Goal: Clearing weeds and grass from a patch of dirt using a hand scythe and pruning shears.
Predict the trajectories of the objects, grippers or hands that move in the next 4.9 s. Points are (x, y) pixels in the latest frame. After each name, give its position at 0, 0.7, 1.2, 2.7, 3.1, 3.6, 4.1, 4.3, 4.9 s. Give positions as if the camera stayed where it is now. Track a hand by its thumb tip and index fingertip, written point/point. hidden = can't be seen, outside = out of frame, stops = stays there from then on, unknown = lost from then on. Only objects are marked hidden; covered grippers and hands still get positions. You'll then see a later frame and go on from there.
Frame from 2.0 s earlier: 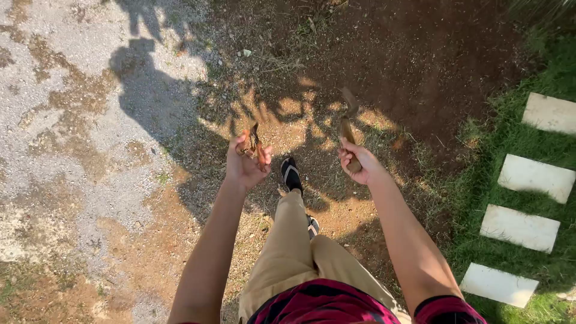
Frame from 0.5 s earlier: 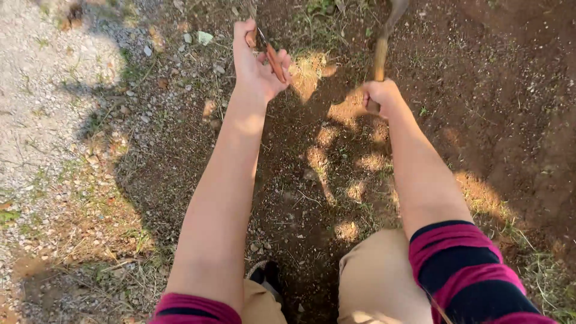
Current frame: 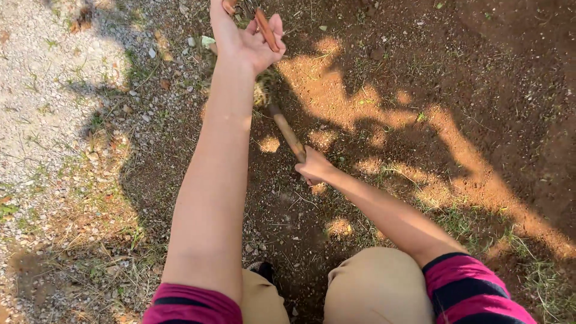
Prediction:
wooden-handled hand scythe: (275, 112) (285, 70) (253, 122) (249, 170) (353, 1) outside (283, 41) outside outside
orange-handled pruning shears: (254, 20) (245, 39) (236, 34) (227, 31) (242, 33) (246, 30) (238, 21) (240, 23) (222, 19)
left hand: outside/(261, 12) (218, 10)/(247, 33) (212, 8)/(240, 32) (201, 6)/(227, 28) (226, 7)/(244, 32) (234, 1)/(249, 32) outside/(243, 26) outside/(243, 26) outside/(225, 20)
right hand: (298, 168)/(303, 153) (291, 124)/(295, 110) (296, 152)/(292, 140) (286, 188)/(278, 171) (340, 49)/(348, 44) (385, 5)/(392, 6) (332, 89)/(328, 72) (344, 9)/outside (301, 41)/(306, 34)

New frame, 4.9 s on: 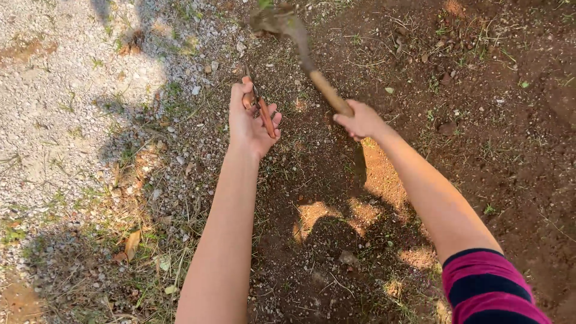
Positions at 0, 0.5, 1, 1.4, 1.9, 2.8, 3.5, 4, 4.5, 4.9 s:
wooden-handled hand scythe: (311, 70) (301, 66) (206, 195) (352, 94) (272, 150) (284, 130) (326, 114) (287, 141) (282, 172) (299, 158)
orange-handled pruning shears: (258, 103) (247, 106) (239, 107) (230, 112) (245, 112) (250, 113) (250, 110) (244, 112) (251, 117) (246, 128)
left hand: (246, 85)/(261, 100) (232, 81)/(236, 83) (219, 80)/(224, 82) (213, 91)/(227, 97) (230, 90)/(243, 103) (237, 93)/(244, 109) (237, 90)/(242, 103) (230, 91)/(246, 104) (234, 94)/(240, 108) (234, 105)/(248, 122)
right hand: (335, 119)/(339, 109) (309, 117)/(319, 104) (298, 242)/(289, 221) (339, 148)/(342, 140) (301, 195)/(303, 191) (313, 178)/(312, 159) (321, 169)/(328, 160) (313, 190)/(315, 168) (301, 230)/(302, 212) (316, 218)/(316, 200)

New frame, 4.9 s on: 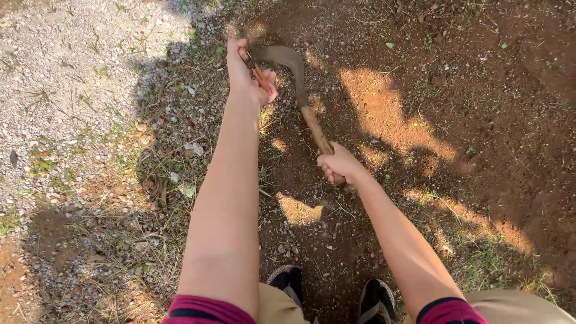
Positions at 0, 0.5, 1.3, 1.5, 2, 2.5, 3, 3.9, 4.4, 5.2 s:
wooden-handled hand scythe: (304, 105) (301, 114) (333, 119) (380, 100) (321, 118) (267, 139) (427, 108) (379, 94) (307, 130) (334, 149)
orange-handled pruning shears: (254, 67) (253, 68) (250, 69) (250, 69) (252, 67) (259, 71) (266, 69) (272, 72) (278, 62) (310, 67)
left hand: (243, 37)/(255, 64) (243, 42)/(256, 68) (242, 42)/(253, 61) (242, 42)/(254, 64) (246, 39)/(258, 60) (253, 43)/(257, 67) (262, 44)/(260, 70) (270, 46)/(270, 73) (277, 38)/(277, 62) (310, 42)/(304, 65)
right hand: (319, 164)/(320, 149) (311, 180)/(311, 167) (324, 176)/(328, 165) (348, 145)/(356, 141) (318, 176)/(325, 159) (302, 199)/(301, 179) (382, 138)/(389, 138) (359, 142)/(364, 135) (326, 188)/(323, 175) (338, 214)/(340, 201)

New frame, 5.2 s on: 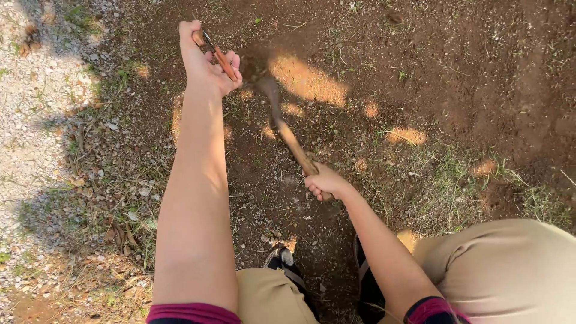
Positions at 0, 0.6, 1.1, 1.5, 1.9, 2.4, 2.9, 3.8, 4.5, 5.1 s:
wooden-handled hand scythe: (280, 123) (360, 103) (330, 85) (328, 58) (338, 66) (341, 68) (263, 73) outside (231, 85) (247, 33)
orange-handled pruning shears: (215, 51) (225, 56) (225, 58) (225, 54) (223, 55) (223, 50) (210, 51) (181, 44) (179, 29) (182, 22)
left hand: (198, 26)/(212, 52) (214, 26)/(219, 53) (211, 29)/(227, 54) (214, 26)/(219, 52) (211, 25)/(217, 51) (211, 24)/(214, 48) (195, 22)/(213, 48) (159, 17)/(166, 28) outside/(170, 20) outside
right hand: (307, 182)/(306, 170) (332, 161)/(339, 149) (333, 150)/(337, 139) (327, 127)/(332, 114) (336, 132)/(340, 121) (313, 128)/(319, 121) (281, 126)/(281, 117) (278, 30)/(281, 22) (287, 117)/(278, 112) (277, 91)/(276, 80)

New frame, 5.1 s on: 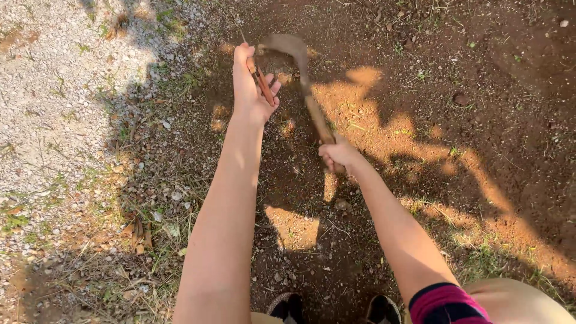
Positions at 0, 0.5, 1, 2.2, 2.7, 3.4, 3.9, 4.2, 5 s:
wooden-handled hand scythe: (308, 94) (223, 162) (227, 148) (291, 150) (392, 35) (355, 44) (356, 53) (296, 78) (367, 41)
orange-handled pruning shears: (258, 76) (273, 61) (266, 65) (368, 74) (263, 84) (325, 60) (291, 49) (289, 29) (308, 15)
left hand: (249, 47)/(248, 48) (264, 36)/(267, 41) (252, 35)/(258, 49) (374, 55)/(364, 81) (259, 39)/(261, 48) (337, 23)/(321, 40) (298, 11)/(293, 24) outside outside
right hand: (319, 152)/(320, 141) (272, 213)/(265, 194) (263, 200)/(271, 203) (340, 195)/(332, 186) (384, 81)/(390, 82) (325, 87)/(332, 91) (341, 109)/(341, 104) (320, 131)/(319, 109) (361, 98)/(367, 85)

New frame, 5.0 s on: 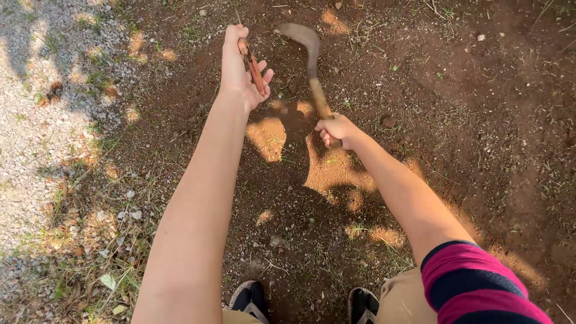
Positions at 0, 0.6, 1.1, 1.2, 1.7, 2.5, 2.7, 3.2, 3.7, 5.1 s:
wooden-handled hand scythe: (314, 80) (324, 52) (298, 109) (266, 149) (294, 124) (288, 153) (299, 124) (247, 176) (281, 125) (283, 77)
orange-handled pruning shears: (251, 63) (246, 65) (251, 54) (248, 54) (235, 52) (232, 54) (236, 54) (238, 54) (229, 62) (268, 87)
left hand: (243, 28)/(246, 41) (240, 32)/(243, 51) (244, 25)/(244, 33) (240, 25)/(240, 30) (208, 26)/(234, 38) (204, 29)/(227, 36) (215, 29)/(235, 36) (213, 28)/(234, 36) (209, 28)/(224, 43) (255, 63)/(266, 84)
right hand: (317, 128)/(321, 117) (315, 112)/(323, 100) (307, 161)/(312, 148) (300, 199)/(298, 179) (294, 186)/(300, 175) (311, 213)/(323, 188) (307, 199)/(319, 179) (271, 225)/(270, 203) (306, 178)/(308, 161) (296, 128)/(299, 123)

